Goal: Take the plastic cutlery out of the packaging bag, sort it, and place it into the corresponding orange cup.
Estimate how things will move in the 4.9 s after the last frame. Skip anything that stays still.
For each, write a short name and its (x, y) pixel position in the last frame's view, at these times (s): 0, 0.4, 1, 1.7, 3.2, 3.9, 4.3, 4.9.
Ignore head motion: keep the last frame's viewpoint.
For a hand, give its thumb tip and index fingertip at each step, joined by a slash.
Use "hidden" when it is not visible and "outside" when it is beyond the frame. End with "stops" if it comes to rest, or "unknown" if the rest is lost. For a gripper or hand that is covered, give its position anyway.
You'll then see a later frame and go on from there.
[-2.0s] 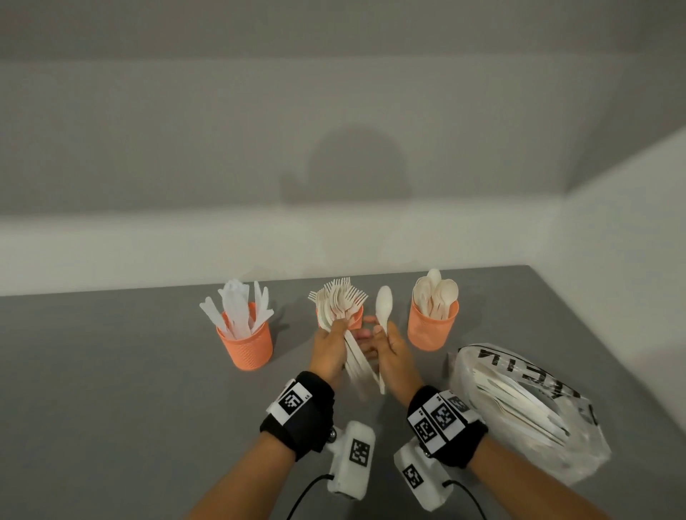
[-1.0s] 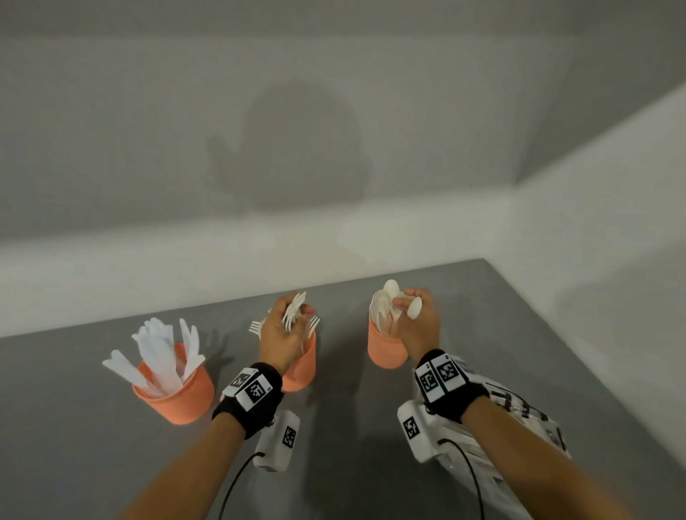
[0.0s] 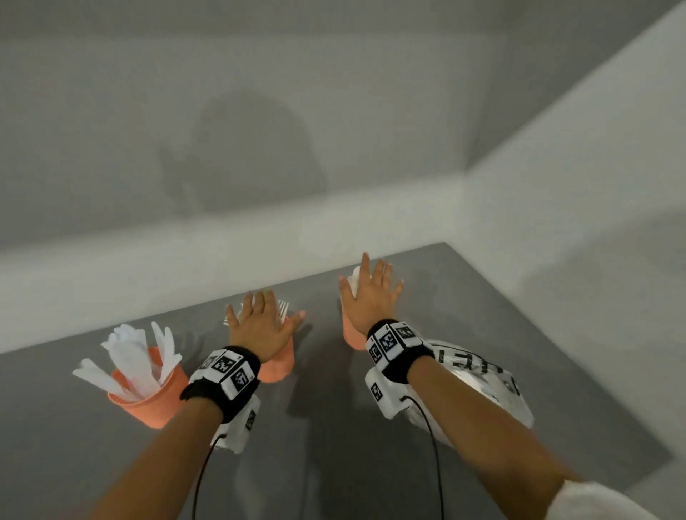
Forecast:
printed clear plastic bag: (477, 391) (450, 402) (448, 394) (445, 393) (450, 404) stops
bunch of mixed white cutlery: hidden hidden hidden (430, 365) (296, 388) (275, 371) stops
few white plastic knives: hidden hidden hidden hidden hidden hidden (217, 377) (204, 353)
left hand: (299, 312)/(268, 289) (377, 331)/(384, 326) (404, 370)/(405, 348) (389, 358)/(384, 334) (320, 417)/(318, 423) (257, 373)/(252, 388) (201, 364)/(212, 366) (202, 340)/(207, 342)
right hand: (342, 280)/(363, 258) (447, 390)/(466, 403) (414, 391)/(426, 362) (431, 386)/(418, 356) (268, 389)/(273, 397) (253, 383)/(262, 396) (248, 391)/(257, 407) (244, 392)/(250, 370)

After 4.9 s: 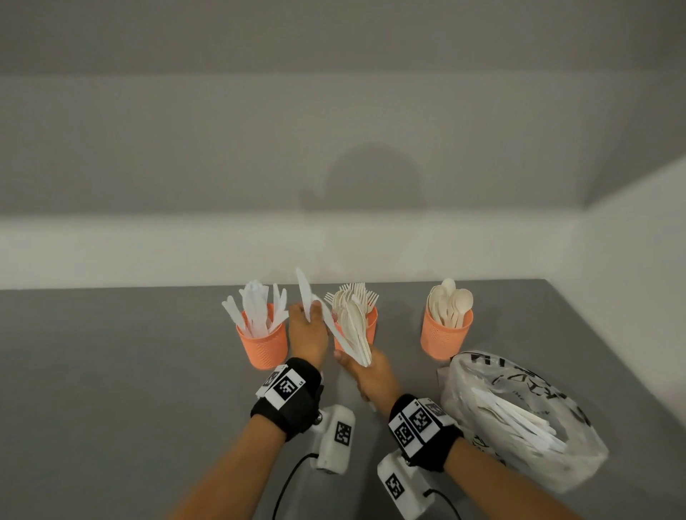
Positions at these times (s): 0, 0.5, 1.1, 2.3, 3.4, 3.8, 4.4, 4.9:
bunch of mixed white cutlery: (359, 345) (365, 346) (355, 340) (344, 366) (360, 358) (353, 362) (369, 347) (372, 348)
few white plastic knives: (313, 311) (302, 323) (311, 304) (317, 338) (305, 325) (290, 335) (243, 281) (261, 294)
left hand: (314, 300)/(316, 304) (299, 293)/(318, 307) (329, 296)/(329, 308) (346, 325)/(350, 344) (317, 317)/(324, 330) (290, 314)/(303, 330) (257, 266)/(262, 291) (275, 301)/(278, 300)
right hand: (336, 350)/(341, 337) (346, 335)/(353, 357) (341, 347)/(337, 338) (331, 353)/(330, 380) (336, 338)/(326, 351) (329, 344)/(320, 360) (352, 327)/(345, 341) (353, 330)/(345, 341)

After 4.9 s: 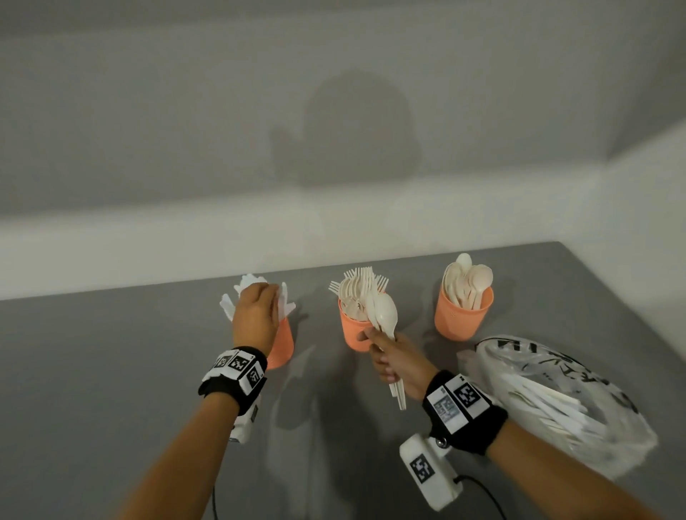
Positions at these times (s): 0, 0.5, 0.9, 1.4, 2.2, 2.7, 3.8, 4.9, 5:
bunch of mixed white cutlery: (389, 345) (385, 358) (376, 370) (394, 383) (417, 360) (413, 340) (492, 265) hidden hidden
white plastic fork: hidden hidden hidden hidden (319, 324) (391, 309) (363, 265) hidden hidden
left hand: (274, 298)/(277, 295) (367, 315)/(365, 333) (339, 326)/(347, 326) (367, 334)/(364, 329) (302, 302)/(315, 300) (414, 314)/(414, 319) (371, 252)/(364, 251) (440, 288)/(437, 265) (469, 313)/(478, 305)
right hand: (366, 326)/(359, 340) (360, 331)/(353, 352) (366, 340)/(354, 370) (372, 350)/(349, 373) (382, 352)/(407, 370) (391, 347)/(382, 327) (498, 242)/(490, 256) (498, 303)/(504, 325) (517, 364)/(532, 382)

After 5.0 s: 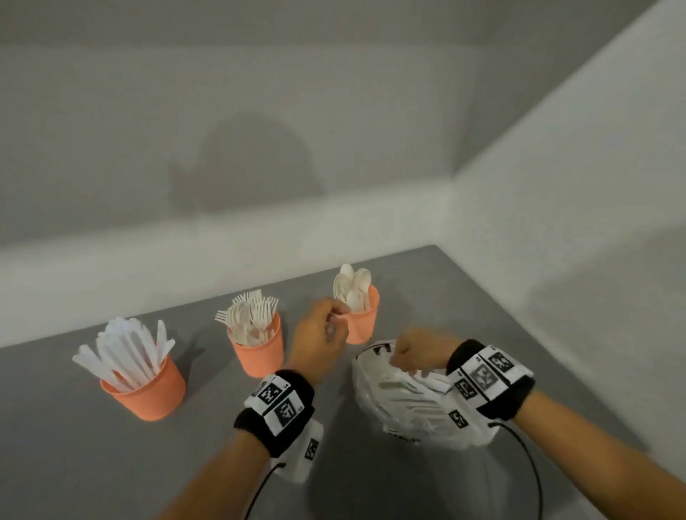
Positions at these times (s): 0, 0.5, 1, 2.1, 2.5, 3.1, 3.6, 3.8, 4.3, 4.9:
printed clear plastic bag: (416, 399) (417, 392) (416, 384) (427, 396) (441, 389) stops
bunch of mixed white cutlery: hidden hidden (405, 363) (441, 331) (343, 341) (265, 357) (270, 353) (257, 348) (260, 365) (252, 375)
few white plastic knives: hidden hidden hidden hidden hidden hidden hidden hidden (230, 346) (200, 363)
left hand: (342, 319)/(349, 311) (384, 385)/(387, 356) (374, 358)/(374, 338) (388, 366)/(394, 349) (319, 355)/(358, 371) (284, 395)/(275, 404) (244, 363)/(237, 374) (267, 348)/(251, 368) (235, 344)/(240, 351) (236, 349)/(238, 366)
right hand: (391, 357)/(402, 371) (388, 394)/(403, 369) (412, 387)/(396, 351) (412, 326)/(422, 331) (319, 309)/(333, 323) (236, 367)/(240, 369) (260, 354)/(257, 354) (253, 358)/(259, 346) (229, 392)/(237, 368) (240, 356)/(221, 372)

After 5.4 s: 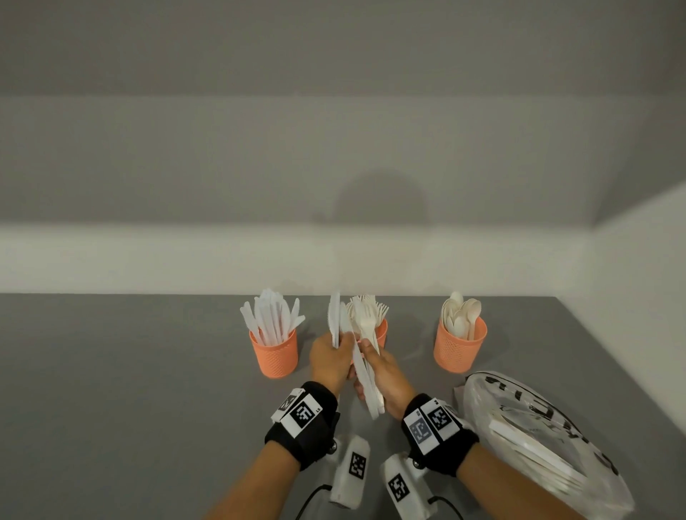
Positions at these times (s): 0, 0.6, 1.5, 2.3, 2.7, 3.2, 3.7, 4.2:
bunch of mixed white cutlery: (369, 350) (370, 356) (367, 344) (375, 344) (379, 345) (380, 346) (370, 330) (369, 340)
few white plastic knives: (337, 335) (316, 311) (331, 347) (239, 270) (272, 305) hidden hidden hidden
left hand: (348, 332)/(355, 347) (344, 306)/(342, 314) (349, 332)/(351, 345) (253, 254)/(259, 285) (287, 301)/(277, 291) (305, 303)/(292, 300) (376, 328)/(371, 336) (381, 336)/(391, 335)
right hand: (363, 336)/(345, 352) (360, 337)/(343, 351) (354, 336)/(349, 327) (379, 319)/(364, 352) (380, 331)/(364, 339) (381, 334)/(365, 339) (375, 336)/(362, 329) (373, 357)/(376, 340)

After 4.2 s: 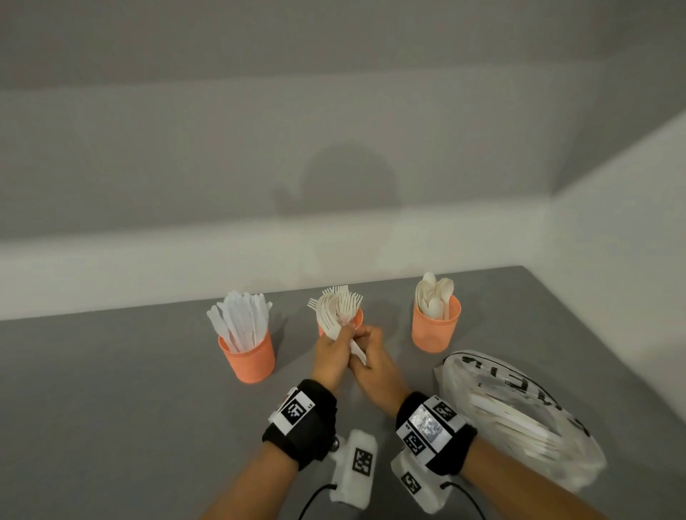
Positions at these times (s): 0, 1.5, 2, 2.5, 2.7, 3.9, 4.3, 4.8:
printed clear plastic bag: (522, 418) (522, 418) (513, 414) (511, 407) (502, 418) (508, 425) (511, 423) (546, 426)
bunch of mixed white cutlery: hidden hidden hidden hidden hidden (486, 405) (529, 383) (437, 341)
left hand: (355, 330)/(365, 327) (333, 289)/(336, 272) (364, 313)/(339, 285) (481, 354)/(480, 355) (478, 397)/(479, 369) (444, 380)/(454, 354) (466, 385)/(473, 358) (387, 367)/(417, 392)
right hand: (349, 352)/(350, 333) (543, 394)/(514, 407) (540, 407)/(508, 363) (535, 398)/(513, 385) (498, 435)/(487, 396) (493, 426)/(476, 396) (506, 382)/(509, 382) (417, 318)/(421, 321)

